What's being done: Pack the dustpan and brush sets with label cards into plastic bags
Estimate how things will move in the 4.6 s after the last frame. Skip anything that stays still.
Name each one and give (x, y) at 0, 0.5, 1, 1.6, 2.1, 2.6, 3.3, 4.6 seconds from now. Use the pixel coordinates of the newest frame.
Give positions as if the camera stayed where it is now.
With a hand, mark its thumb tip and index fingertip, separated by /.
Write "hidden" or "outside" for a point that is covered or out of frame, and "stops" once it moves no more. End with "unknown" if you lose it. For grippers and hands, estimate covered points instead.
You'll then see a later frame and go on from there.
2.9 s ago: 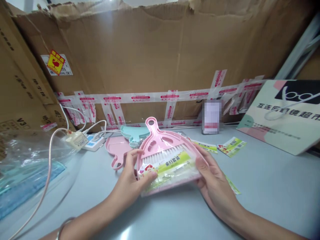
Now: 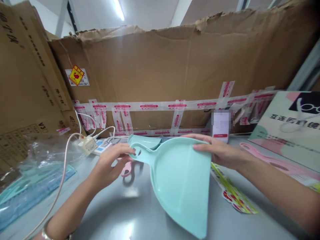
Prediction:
mint green dustpan: (179, 179) (162, 176) (153, 168) (159, 179) (161, 187) (161, 188) (172, 198) (176, 207)
mint brush with blue bristles: (173, 153) (173, 153) (174, 144) (175, 148) (202, 143) (168, 179) (171, 188) (175, 195)
left hand: (129, 156)/(135, 154) (148, 164)/(146, 153) (140, 155)/(139, 151) (144, 163)/(146, 154) (149, 164)/(151, 157) (150, 163)/(156, 160) (163, 184)/(162, 166) (166, 185)/(167, 182)
right hand: (191, 144)/(182, 140) (187, 172)/(186, 169) (186, 156)/(178, 154) (189, 151)/(185, 150) (218, 137)/(218, 134) (178, 165)/(174, 161) (178, 166)/(175, 164) (170, 159)/(168, 160)

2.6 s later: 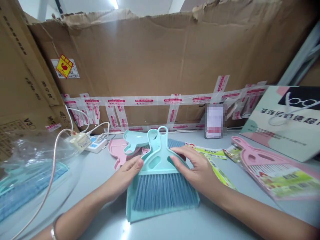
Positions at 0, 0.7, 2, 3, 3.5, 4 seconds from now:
mint green dustpan: (155, 181) (165, 191) (170, 198) (163, 177) (160, 177) (159, 173)
mint brush with blue bristles: (163, 173) (165, 181) (170, 188) (162, 171) (161, 168) (157, 163)
yellow-green label card: (207, 151) (207, 151) (207, 151) (195, 128) (161, 176) (163, 177)
left hand: (144, 157)/(151, 154) (158, 178)/(157, 160) (161, 178)/(161, 176) (153, 165)/(151, 162) (150, 157)/(153, 160) (153, 166)/(150, 158)
right hand: (173, 158)/(168, 154) (172, 159)/(170, 158) (164, 153)/(163, 154) (202, 130)/(204, 132) (164, 167)/(162, 171) (170, 160)/(175, 143)

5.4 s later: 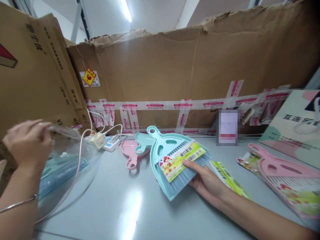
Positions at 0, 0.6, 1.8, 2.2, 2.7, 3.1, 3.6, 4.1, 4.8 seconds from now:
mint green dustpan: (176, 162) (213, 136) (216, 157) (202, 181) (180, 181) (183, 166) (193, 154) (177, 156) (177, 158)
mint brush with blue bristles: (174, 153) (210, 129) (215, 148) (195, 173) (176, 171) (180, 157) (190, 147) (176, 149) (177, 150)
yellow-green label card: (182, 161) (221, 136) (236, 153) (213, 177) (185, 179) (190, 167) (197, 159) (178, 161) (178, 158)
clear plastic bag: hidden (152, 158) (155, 165) (157, 157) (158, 145) (170, 145) (180, 142) (173, 147) (174, 153)
right hand: (182, 159)/(180, 152) (216, 139)/(219, 127) (226, 152)/(219, 144) (211, 169)/(199, 160) (189, 176)/(180, 166) (190, 169)/(182, 158) (199, 161)/(196, 149) (201, 158)/(205, 158) (199, 174)/(187, 158)

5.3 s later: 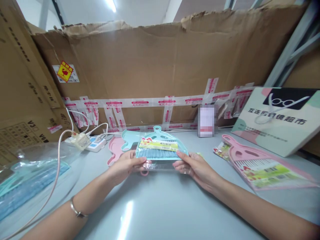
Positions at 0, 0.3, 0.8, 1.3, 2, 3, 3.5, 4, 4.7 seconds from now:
mint green dustpan: (160, 145) (161, 144) (164, 138) (160, 141) (154, 143) (159, 146) (253, 150) (258, 151) (263, 153)
mint brush with blue bristles: (159, 140) (160, 139) (164, 133) (159, 135) (154, 138) (158, 143) (250, 142) (255, 145) (260, 149)
yellow-green label card: (158, 145) (159, 143) (163, 139) (157, 144) (152, 148) (157, 157) (253, 154) (263, 157) (275, 159)
clear plastic bag: (160, 151) (160, 150) (162, 145) (158, 144) (153, 147) (158, 152) (256, 158) (265, 160) (276, 164)
left hand: (149, 159)/(148, 158) (150, 157)/(147, 162) (145, 177)/(149, 141) (142, 164)/(139, 154) (147, 160)/(130, 153) (137, 155)/(140, 159) (139, 162)/(146, 155) (143, 165)/(148, 160) (140, 159)/(142, 156)
right hand: (175, 152)/(175, 156) (175, 155)/(172, 147) (177, 155)/(176, 151) (182, 162)/(178, 137) (171, 159)/(186, 136) (180, 153)/(176, 153) (260, 143)/(268, 156) unknown

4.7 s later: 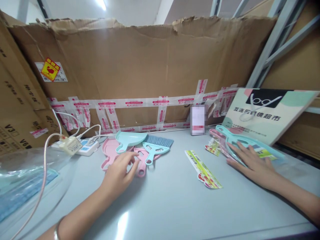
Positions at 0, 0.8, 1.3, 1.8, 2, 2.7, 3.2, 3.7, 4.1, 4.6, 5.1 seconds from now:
mint green dustpan: (130, 139) (161, 160) (154, 150) (127, 143) (132, 146) (144, 166) (150, 171) (152, 169) (149, 168) (153, 169) (153, 169)
mint brush with blue bristles: (157, 147) hidden hidden (159, 151) (164, 145) (164, 174) (153, 166) (155, 164) (151, 161) stops
left hand: (137, 160)/(139, 157) (121, 163)/(128, 166) (116, 143)/(119, 133) (114, 142)/(113, 138) (116, 145)/(115, 138) (135, 156)/(136, 151) (136, 155)/(140, 151) (141, 158)/(142, 151) (135, 155)/(138, 150) (141, 158)/(140, 152) (141, 159)/(141, 153)
right hand: (228, 157)/(228, 144) (176, 140)/(169, 113) (163, 137)/(162, 137) (166, 152)/(158, 146) (165, 153)/(159, 154) (179, 145)/(176, 149) (165, 150)/(166, 154) (164, 151)/(165, 147) (164, 150)/(160, 150) (162, 151)/(160, 152) (170, 176)/(158, 145)

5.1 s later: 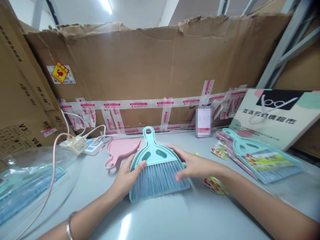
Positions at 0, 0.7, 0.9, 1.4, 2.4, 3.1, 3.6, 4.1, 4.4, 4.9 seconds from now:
mint green dustpan: (157, 171) (163, 179) (163, 179) (155, 172) (150, 164) (151, 157) (159, 154) (164, 149) (181, 132) (182, 142)
mint brush with blue bristles: (156, 164) (162, 172) (163, 172) (155, 165) (149, 157) (149, 151) (157, 148) (162, 143) (179, 127) (180, 136)
yellow-green label card: (214, 183) (214, 183) (214, 183) (209, 173) (153, 169) (156, 162) (162, 158) (168, 153) (185, 135) (186, 144)
clear plastic bag: hidden hidden hidden hidden hidden hidden hidden (35, 138) (123, 129) (133, 145)
left hand: (146, 160)/(145, 155) (151, 167)/(152, 161) (152, 167)/(153, 161) (145, 161)/(145, 155) (142, 156)/(139, 152) (144, 159)/(138, 149) unknown
right hand: (175, 179)/(162, 147) (157, 151)/(153, 153) (155, 153)/(151, 154) (201, 165)/(195, 152) (159, 156)/(166, 156) (161, 159)/(158, 153) (164, 154)/(163, 146) (171, 149)/(170, 140) (185, 134)/(186, 126) (186, 142)/(186, 135)

